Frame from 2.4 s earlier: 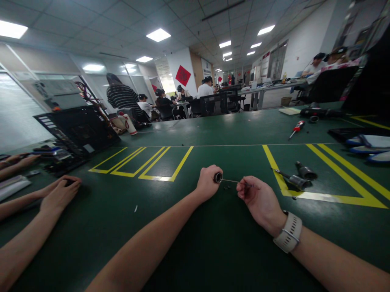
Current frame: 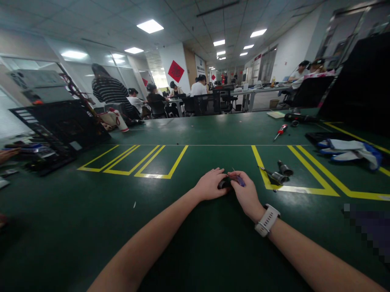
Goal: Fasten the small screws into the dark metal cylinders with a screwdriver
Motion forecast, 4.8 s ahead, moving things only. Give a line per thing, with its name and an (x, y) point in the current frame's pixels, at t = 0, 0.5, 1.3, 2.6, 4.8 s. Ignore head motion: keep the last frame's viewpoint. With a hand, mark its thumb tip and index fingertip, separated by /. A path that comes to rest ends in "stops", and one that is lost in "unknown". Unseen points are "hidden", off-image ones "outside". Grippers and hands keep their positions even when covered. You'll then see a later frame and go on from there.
dark metal cylinder: (223, 183) (219, 207) (190, 198) (229, 233) (233, 236)
purple-handled screwdriver: (239, 178) (234, 179) outside outside (266, 288)
left hand: (229, 191)/(229, 177) (227, 221)/(225, 205) (202, 201)/(199, 190) (235, 245)/(235, 224) (240, 249)/(240, 225)
right hand: (231, 181)/(229, 175) (228, 182)/(225, 177) outside outside outside

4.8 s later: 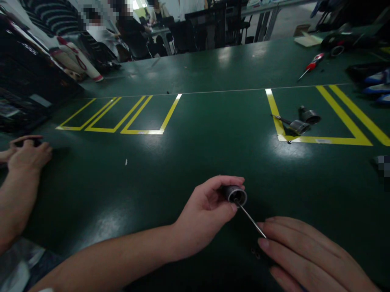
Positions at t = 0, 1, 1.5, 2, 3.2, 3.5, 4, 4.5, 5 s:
dark metal cylinder: (235, 195) (234, 199) (232, 196) (234, 197) (241, 210) (241, 211) (237, 200) (238, 196) (242, 202)
purple-handled screwdriver: (269, 242) (271, 248) (303, 234) (309, 283) (280, 258) (280, 259) (302, 234) (305, 284) (286, 252)
left hand: (243, 208)/(245, 183) (237, 201)/(247, 191) (237, 205)/(243, 184) (238, 207)/(245, 185) (246, 211)/(256, 201) (245, 211)/(255, 200) (246, 210)/(241, 189) (246, 208)/(241, 183) (247, 211)/(247, 190)
right hand: (273, 265)/(256, 251) (282, 269)/(263, 255) (278, 224)/(289, 256) (278, 257)/(287, 289) (280, 269)/(267, 270) (284, 281)/(273, 278) (277, 223)/(287, 253) (276, 262)/(281, 290) (290, 270)/(274, 261)

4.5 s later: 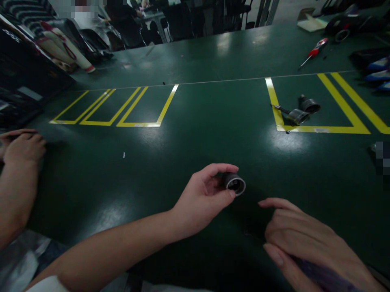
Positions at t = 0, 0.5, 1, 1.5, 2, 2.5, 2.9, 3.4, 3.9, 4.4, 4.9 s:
dark metal cylinder: (235, 184) (238, 189) (238, 196) (236, 196) (230, 183) (204, 127) (202, 113) (205, 117) stops
purple-handled screwdriver: (296, 260) (279, 233) (273, 233) (270, 233) (278, 243) (269, 218) (231, 118) (224, 125) stops
left hand: (242, 195)/(238, 172) (243, 197)/(244, 178) (240, 197)/(248, 186) (236, 194)/(249, 188) (235, 185)/(240, 172) (211, 136)/(209, 120) (209, 121)/(208, 107) (210, 125)/(210, 111) stops
right hand: (269, 243)/(273, 266) (282, 249)/(267, 241) (273, 246)/(261, 240) (270, 245)/(259, 242) (278, 258)/(267, 253) (252, 213)/(245, 214) (223, 120)/(217, 123) (219, 125)/(213, 126) (227, 117)/(220, 121) (224, 119)/(218, 123) (223, 121)/(217, 124)

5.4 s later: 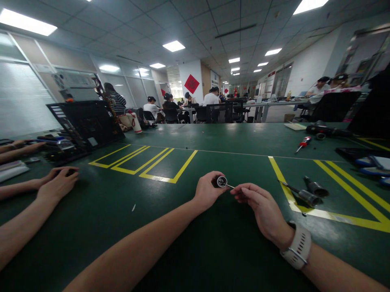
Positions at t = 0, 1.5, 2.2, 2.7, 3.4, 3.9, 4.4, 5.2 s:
left hand: (228, 189)/(225, 179) (227, 189)/(224, 189) stops
right hand: (241, 188)/(235, 191) (243, 191)/(236, 196) (243, 190)/(237, 195) (241, 193)/(234, 199) (238, 194)/(231, 200) (244, 190)/(238, 195) (243, 192)/(237, 198) (241, 193)/(235, 199)

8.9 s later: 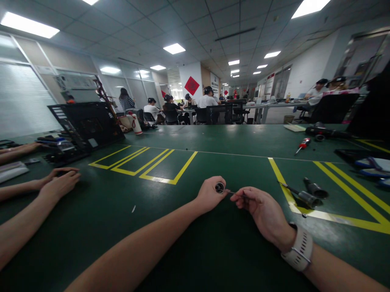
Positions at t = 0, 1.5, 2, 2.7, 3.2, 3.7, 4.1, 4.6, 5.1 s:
purple-handled screwdriver: (241, 195) (241, 194) (241, 196) (244, 194) (242, 199) (243, 196) (242, 196) (246, 194) (253, 198)
left hand: (229, 191)/(225, 191) (228, 190)/(223, 188) (227, 193)/(225, 191) (227, 193)/(225, 190) (227, 194)/(226, 193) (229, 195)/(227, 192) (228, 196)/(227, 193) (229, 196)/(227, 193) (236, 204)/(230, 199)
right hand: (243, 192)/(237, 195) (244, 189)/(239, 193) (242, 191)/(236, 195) (247, 191)/(243, 195) (240, 195)/(235, 205) (243, 191)/(240, 201) (239, 194)/(235, 204) (248, 189)/(246, 197) (252, 190)/(253, 199)

